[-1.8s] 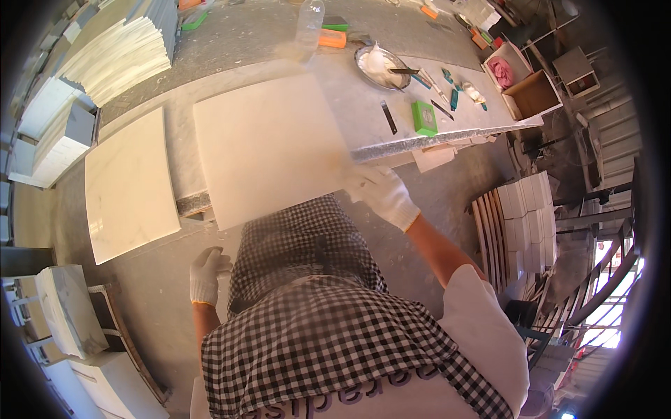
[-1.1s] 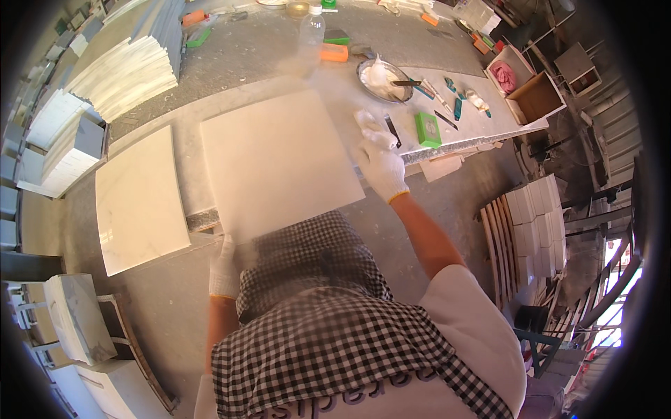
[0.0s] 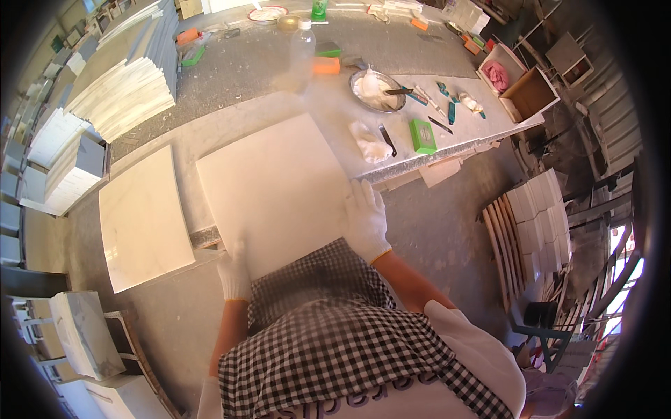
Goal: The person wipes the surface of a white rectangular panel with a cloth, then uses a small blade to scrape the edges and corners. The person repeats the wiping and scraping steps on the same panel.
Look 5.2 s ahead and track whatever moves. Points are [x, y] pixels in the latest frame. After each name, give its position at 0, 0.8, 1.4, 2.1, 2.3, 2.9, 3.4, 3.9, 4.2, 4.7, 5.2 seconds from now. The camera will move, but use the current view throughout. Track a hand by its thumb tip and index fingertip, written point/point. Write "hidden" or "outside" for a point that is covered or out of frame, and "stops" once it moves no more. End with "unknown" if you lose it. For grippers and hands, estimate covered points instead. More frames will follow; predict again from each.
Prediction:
left hand: [240, 240]/[234, 235] [248, 241]/[248, 248] [255, 238]/[261, 254] [255, 234]/[261, 243] [254, 236]/[260, 242] [264, 287]/[267, 275] [260, 273]/[269, 268] [265, 264]/[274, 266] [264, 264]/[273, 268] [231, 256]/[256, 252] [240, 250]/[253, 243]
right hand: [341, 210]/[348, 189] [298, 130]/[308, 107] [205, 177]/[200, 149] [214, 194]/[205, 177] [229, 220]/[217, 206] [252, 278]/[254, 272] [231, 225]/[218, 213] [212, 174]/[207, 161] [218, 191]/[208, 171] [307, 219]/[301, 200] [302, 230]/[300, 209]

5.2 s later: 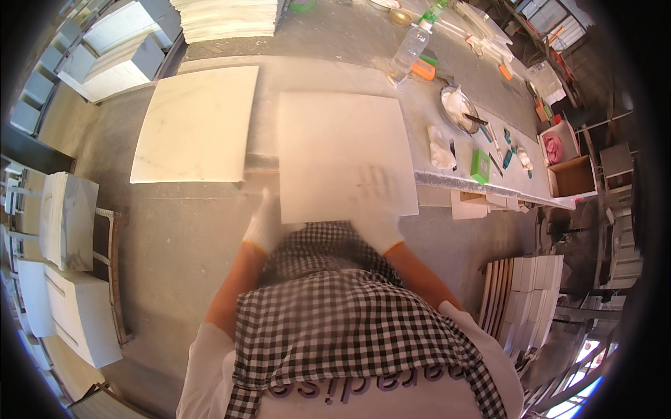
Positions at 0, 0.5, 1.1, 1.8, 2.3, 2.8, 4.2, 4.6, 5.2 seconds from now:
white glossy square panel: [346, 156] [345, 158] [343, 157] [342, 153] [342, 155] [340, 152] [364, 140] [350, 156] [333, 154]
left hand: [280, 193]/[293, 193] [271, 182]/[290, 190] [279, 178]/[282, 184] [281, 182]/[277, 181] [280, 180]/[279, 183] [278, 186]/[268, 180] [282, 121]/[282, 142] [270, 167]/[277, 178] [265, 171]/[270, 184]
right hand: [350, 198]/[356, 178] [333, 226]/[335, 198] [404, 200]/[416, 184] [363, 212]/[388, 185] [415, 207]/[417, 203] [381, 212]/[370, 213] [442, 149]/[430, 154] [421, 124]/[414, 120] [394, 117]/[391, 119]

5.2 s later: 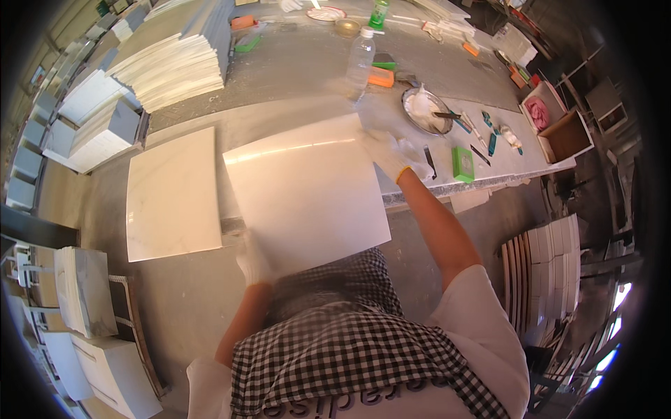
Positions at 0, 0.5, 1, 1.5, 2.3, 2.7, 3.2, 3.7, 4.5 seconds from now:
left hand: [246, 227]/[257, 235] [244, 228]/[260, 240] [252, 227]/[264, 237] [263, 230]/[264, 234] [249, 251]/[254, 251] [290, 258]/[283, 240] [315, 219]/[311, 182] [264, 163]/[245, 138] [268, 150]/[251, 133]
right hand: [361, 138]/[359, 140] [379, 171]/[383, 158] [351, 238]/[359, 219] [324, 268]/[333, 251] [330, 256]/[329, 240] stops

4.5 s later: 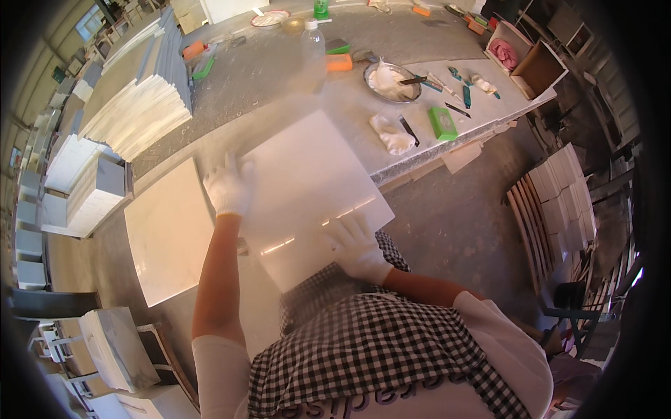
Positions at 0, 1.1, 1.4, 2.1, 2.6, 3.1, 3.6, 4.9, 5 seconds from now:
small dark scraper blade: [404, 96] [404, 96] [404, 96] [404, 97] [401, 98] [397, 99] [399, 105] [359, 160] [363, 164]
left hand: [249, 164]/[229, 153] [246, 161]/[233, 172] [246, 162]/[233, 171] [245, 162]/[235, 168] [245, 162]/[236, 167] [245, 162]/[236, 169] [246, 161]/[234, 167] [246, 161]/[233, 172] [246, 161]/[233, 173]
right hand: [333, 250]/[330, 238] [316, 161]/[318, 142] [340, 202]/[340, 174] [407, 100]/[414, 99] [411, 101]/[414, 99] [405, 99]/[410, 105] [413, 109]/[414, 117] [374, 164]/[374, 162] [378, 163]/[377, 161]

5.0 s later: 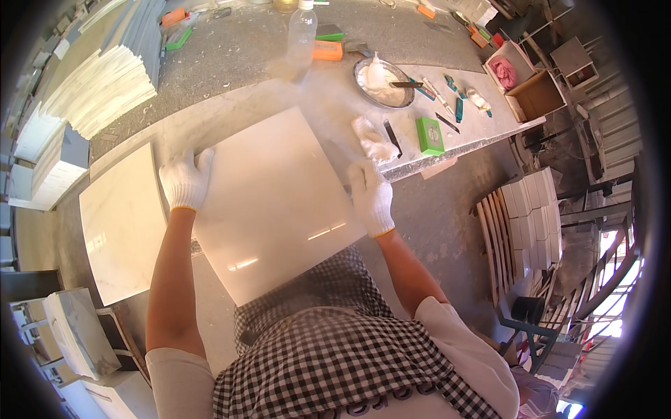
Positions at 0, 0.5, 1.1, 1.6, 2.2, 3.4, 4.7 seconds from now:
small dark scraper blade: [338, 170] [329, 155] [318, 156] [348, 124] [379, 95] [320, 136] [306, 133]
right hand: [354, 170]/[353, 167] [348, 165]/[339, 162] [337, 163]/[339, 166] [371, 124]/[366, 115] [390, 102]/[390, 97] [336, 138]/[336, 142] [324, 137]/[325, 140]

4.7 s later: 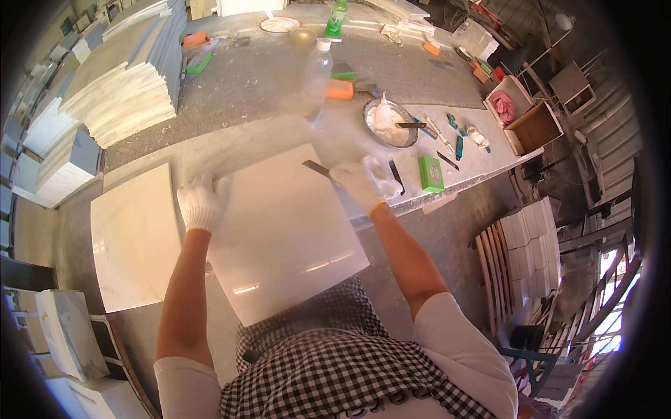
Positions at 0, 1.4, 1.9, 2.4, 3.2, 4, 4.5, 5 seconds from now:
small dark scraper blade: [317, 169] hidden hidden [399, 141] stops
small white glue bottle with nozzle: [383, 111] [383, 110] [385, 111] [348, 166] [341, 175] [341, 176] [343, 183] [349, 196]
right hand: [333, 173]/[333, 175] [388, 120]/[392, 112] [377, 109]/[383, 117] [346, 170]/[345, 165] [340, 179]/[346, 172] [338, 179]/[346, 173] [345, 186]/[350, 185] [352, 198]/[355, 196]

